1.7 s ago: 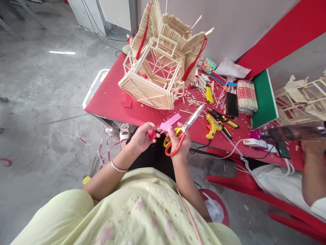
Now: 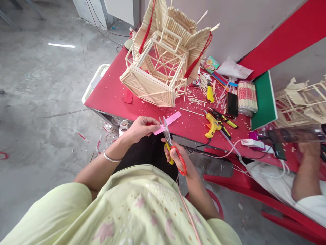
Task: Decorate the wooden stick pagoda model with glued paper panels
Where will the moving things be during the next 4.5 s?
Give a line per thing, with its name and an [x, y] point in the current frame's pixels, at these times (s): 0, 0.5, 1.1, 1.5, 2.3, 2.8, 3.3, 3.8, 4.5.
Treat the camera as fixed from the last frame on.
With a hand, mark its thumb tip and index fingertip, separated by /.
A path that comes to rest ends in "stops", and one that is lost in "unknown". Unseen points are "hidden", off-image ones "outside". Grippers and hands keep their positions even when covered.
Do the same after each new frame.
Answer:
red and yellow handled scissors: [171, 144] [170, 144] [169, 145] [168, 145] [179, 141] [180, 129] [180, 126] [178, 137] [170, 141]
small pink paper piece: [159, 130] [159, 130] [158, 130] [158, 131] [161, 133] [163, 130] [162, 125] [161, 121] [163, 122]
left hand: [162, 126]/[160, 128] [162, 126]/[160, 128] [162, 127]/[159, 129] [162, 127]/[159, 128] [165, 131]/[163, 131] [165, 129]/[161, 132] [160, 120]/[157, 126] [161, 119]/[156, 123] [164, 120]/[158, 124]
right hand: [172, 148]/[162, 140] [170, 148]/[162, 140] [169, 150]/[161, 142] [168, 151]/[161, 144] [168, 143]/[172, 135] [167, 129]/[172, 123] [168, 125]/[174, 122] [174, 140]/[170, 132] [169, 144]/[161, 137]

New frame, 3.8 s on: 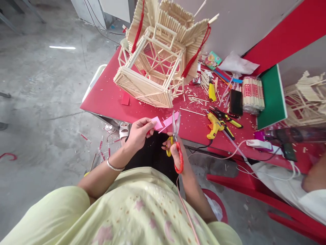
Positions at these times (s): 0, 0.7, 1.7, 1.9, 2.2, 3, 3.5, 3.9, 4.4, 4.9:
red and yellow handled scissors: [175, 141] [166, 145] [165, 144] [166, 145] [166, 145] [183, 125] stops
small pink paper piece: [157, 123] [159, 124] [159, 124] [159, 124] [159, 124] [156, 123] [152, 123] [156, 122] [140, 129] [151, 125]
left hand: [157, 122]/[152, 126] [160, 123]/[154, 127] [160, 123]/[155, 127] [160, 123]/[154, 127] [159, 123]/[154, 127] [156, 121]/[153, 126] [152, 121]/[150, 127] [146, 117]/[151, 122] [137, 116]/[143, 121] [154, 126]/[148, 128]
right hand: [171, 143]/[168, 135] [165, 148]/[158, 140] [164, 147]/[158, 142] [163, 146]/[158, 143] [162, 146]/[158, 143] [183, 131]/[188, 122] [180, 129]/[183, 124] [157, 125]/[159, 123] [144, 129]/[146, 132] [157, 125]/[160, 124]

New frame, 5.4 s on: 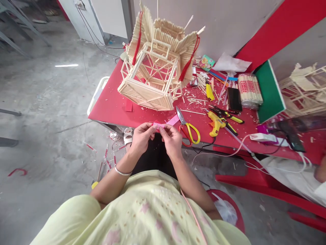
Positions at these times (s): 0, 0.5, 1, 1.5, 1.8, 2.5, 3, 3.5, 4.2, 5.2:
red and yellow handled scissors: [185, 126] [185, 126] [185, 126] [185, 126] [185, 126] [185, 126] [185, 126] [185, 126] [188, 128] [173, 131]
small pink paper piece: [158, 126] [158, 126] [158, 126] [157, 127] [157, 126] [159, 127] [159, 131] [159, 128] [150, 121] [160, 126]
left hand: [157, 125]/[154, 128] [157, 124]/[155, 130] [157, 126]/[155, 129] [157, 125]/[155, 130] [156, 125]/[154, 128] [150, 121]/[155, 128] [161, 129]/[159, 131] [161, 126]/[158, 129] [149, 118]/[148, 120] [159, 125]/[158, 126]
right hand: [160, 127]/[161, 127] [161, 127]/[160, 125] [161, 126]/[161, 128] [161, 126]/[161, 127] [158, 129]/[158, 127] [161, 128]/[159, 129] [161, 131]/[161, 134] [175, 127]/[174, 124] [187, 133]/[197, 118] [160, 132]/[171, 126]

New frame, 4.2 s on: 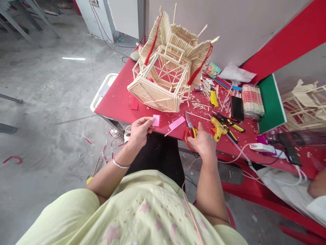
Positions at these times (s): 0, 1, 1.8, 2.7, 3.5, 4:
red and yellow handled scissors: [192, 131] [178, 132] [181, 132] [175, 145] [170, 145] [170, 145]
small pink paper piece: [156, 120] [165, 126] [167, 132] [167, 126] stops
left hand: [156, 118]/[154, 120] [165, 125]/[163, 126] [169, 130]/[167, 131] [169, 126]/[164, 127] [169, 126]/[163, 129] [167, 127]/[162, 129]
right hand: [190, 136]/[201, 122] [166, 132]/[175, 128] [168, 135]/[176, 128] [169, 146]/[168, 136] [167, 146]/[163, 136] [167, 146]/[162, 137]

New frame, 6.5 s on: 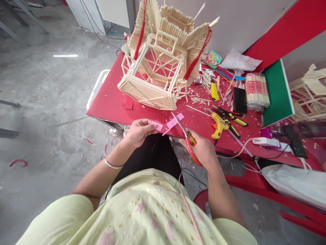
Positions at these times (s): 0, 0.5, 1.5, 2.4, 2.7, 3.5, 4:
red and yellow handled scissors: [187, 137] [192, 120] [195, 122] stops
left hand: [160, 126]/[153, 128] [162, 125]/[156, 126] [164, 124]/[161, 124] [154, 129]/[158, 124] stops
right hand: [181, 140]/[186, 130] [184, 125]/[186, 120] [164, 121]/[163, 124] [168, 122]/[167, 119] [180, 120]/[178, 119] [182, 120]/[179, 119] [188, 120]/[184, 119]

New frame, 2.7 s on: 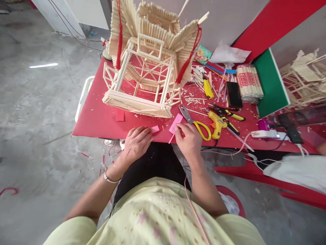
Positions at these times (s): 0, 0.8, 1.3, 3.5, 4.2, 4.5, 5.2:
light wooden pencil: hidden hidden hidden [232, 79] [173, 149] [211, 135] [173, 132]
left hand: [150, 140]/[154, 133] [151, 140]/[154, 134] [151, 140]/[155, 134] [147, 139]/[148, 134] [161, 156]/[160, 158] [142, 148]/[147, 147] [152, 139]/[153, 134]
right hand: [177, 128]/[175, 126] [179, 127]/[175, 125] [185, 127]/[181, 125] [234, 84]/[233, 80] [166, 143]/[163, 152] [210, 127]/[197, 133] [162, 128]/[163, 127]

